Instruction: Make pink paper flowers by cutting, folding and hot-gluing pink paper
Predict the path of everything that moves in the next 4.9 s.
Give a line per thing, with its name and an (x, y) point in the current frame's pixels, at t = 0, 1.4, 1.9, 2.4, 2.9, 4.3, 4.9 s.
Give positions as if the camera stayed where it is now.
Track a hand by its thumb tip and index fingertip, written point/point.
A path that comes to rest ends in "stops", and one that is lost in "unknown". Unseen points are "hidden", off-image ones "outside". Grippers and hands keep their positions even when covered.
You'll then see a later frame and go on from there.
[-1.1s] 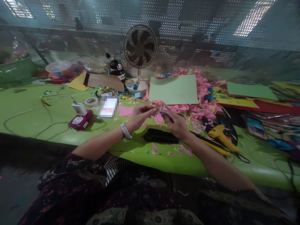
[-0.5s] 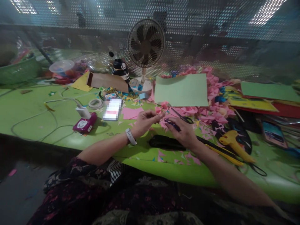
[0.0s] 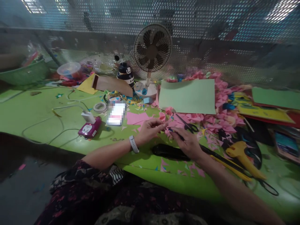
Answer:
dark blue pen: (178, 134) (175, 135) (174, 135) (176, 132) (183, 127) (180, 129) (184, 130)
small pink paper petal: (167, 128) (169, 130) (169, 131) (169, 129) (162, 119) (167, 123) (165, 123)
left hand: (167, 124)/(166, 126) (170, 130)/(168, 130) (171, 130)/(168, 129) (169, 128)/(167, 126) (162, 118)/(162, 114) (166, 124)/(167, 124) (165, 122)/(163, 125)
right hand: (172, 133)/(167, 129) (174, 135)/(167, 130) (173, 136)/(167, 129) (175, 133)/(169, 128) (182, 128)/(175, 124) (177, 130)/(171, 128) (178, 131)/(173, 127)

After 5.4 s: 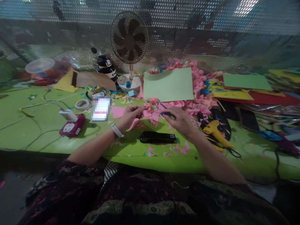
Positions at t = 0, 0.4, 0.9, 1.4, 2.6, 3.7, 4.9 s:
dark blue pen: (168, 114) (169, 116) (162, 118) (161, 113) (162, 114) hidden hidden
small pink paper petal: (144, 111) (145, 112) (151, 114) (149, 109) (153, 112) (151, 113) (150, 114)
left hand: (146, 108)/(144, 111) (147, 109)/(147, 112) (151, 112)/(152, 117) (148, 110)/(148, 110) (151, 115)/(152, 114) (151, 113)/(151, 114) (152, 117)/(151, 118)
right hand: (163, 116)/(160, 113) (161, 120)/(158, 119) (151, 119)/(149, 120) (153, 113)/(149, 112) (155, 114)/(151, 115) (153, 117)/(150, 106) (151, 118)/(148, 113)

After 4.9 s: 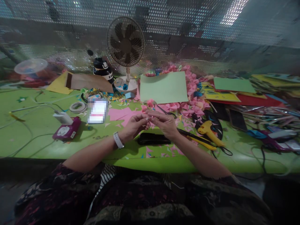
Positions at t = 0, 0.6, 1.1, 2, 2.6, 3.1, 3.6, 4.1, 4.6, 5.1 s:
small pink paper petal: (148, 116) (151, 118) (149, 119) (149, 116) (142, 110) (142, 108) hidden hidden hidden hidden
cut pink paper piece: hidden hidden hidden hidden hidden hidden hidden (145, 116) (144, 114) (128, 99)
left hand: (150, 119)/(149, 120) (150, 117)/(150, 121) (151, 121)/(150, 123) (149, 118)/(149, 119) (142, 109)/(141, 109) (142, 109)/(141, 110) (146, 125)/(144, 127) (145, 118)/(145, 118) (145, 118)/(144, 109) (127, 101)/(124, 99)
right hand: (149, 120)/(146, 115) (154, 117)/(149, 112) (151, 122)/(148, 118) (165, 105)/(160, 104) (158, 119)/(156, 120) (156, 120)/(150, 110) (161, 113)/(158, 111) (158, 111)/(157, 112) (149, 116)/(149, 116) (148, 116)/(146, 116)

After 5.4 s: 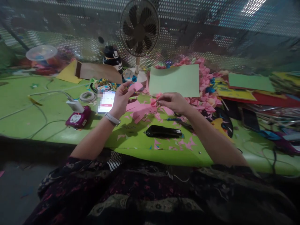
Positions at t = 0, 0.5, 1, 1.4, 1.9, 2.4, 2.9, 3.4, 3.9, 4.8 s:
cut pink paper piece: (136, 88) (134, 89) (136, 92) (144, 106) (146, 108) stops
pink paper square: hidden (134, 106) (141, 108) (166, 100) (173, 109) stops
left hand: (135, 90)/(132, 84) (131, 90)/(129, 87) (134, 93)/(132, 89) (143, 104)/(142, 103) (144, 106)/(144, 105) (144, 108)/(145, 105) (146, 108)/(146, 104) (144, 107)/(144, 106) (143, 109)/(145, 109) (150, 107)/(151, 103)
right hand: (159, 102)/(157, 103) (142, 114)/(143, 110) (146, 106)/(148, 107) (168, 99)/(173, 101) (178, 108)/(180, 109) (163, 99)/(164, 99) (169, 103)/(167, 103) (161, 103)/(160, 103) (157, 105)/(155, 106) (155, 102)/(155, 105)

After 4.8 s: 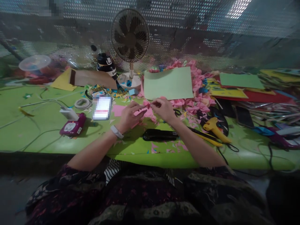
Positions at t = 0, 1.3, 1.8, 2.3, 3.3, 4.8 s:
yellow hot glue gun: (215, 128) (215, 128) (215, 129) (216, 126) (192, 104) (169, 118)
pink paper flower: (147, 104) (142, 101) (140, 100) (142, 100) (143, 105) (147, 114)
left hand: (145, 111)/(145, 107) (140, 105)/(140, 103) (137, 103)/(137, 101) (139, 105)/(139, 104) (140, 108)/(139, 106) (146, 115)/(146, 113)
right hand: (150, 105)/(150, 108) (156, 102)/(155, 104) (207, 122)/(209, 122) (211, 130)/(217, 126) (180, 112)/(182, 108) (161, 124)/(162, 123)

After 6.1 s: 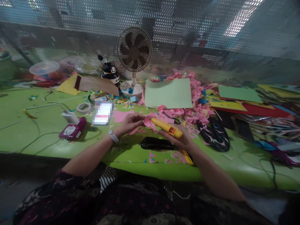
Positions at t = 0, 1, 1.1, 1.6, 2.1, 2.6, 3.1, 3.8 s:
yellow hot glue gun: (167, 128) (167, 128) (167, 128) (167, 128) (189, 129) (219, 137) (217, 138) (214, 140)
pink paper flower: (148, 122) (148, 122) (148, 122) (148, 122) (147, 117) (147, 116) stops
left hand: (146, 123)/(146, 120) (145, 123)/(146, 120) (145, 123)/(146, 120) (146, 123)/(146, 120) (144, 120)/(144, 117) (143, 119)/(142, 116) (142, 117)/(142, 115) (142, 116)/(142, 114)
right hand: (160, 132)/(164, 134) (160, 133)/(165, 135) (160, 133)/(166, 136) (159, 132)/(165, 135) (178, 134)/(182, 135) (209, 139)/(219, 141) (200, 131)/(201, 130) (154, 126)/(152, 128)

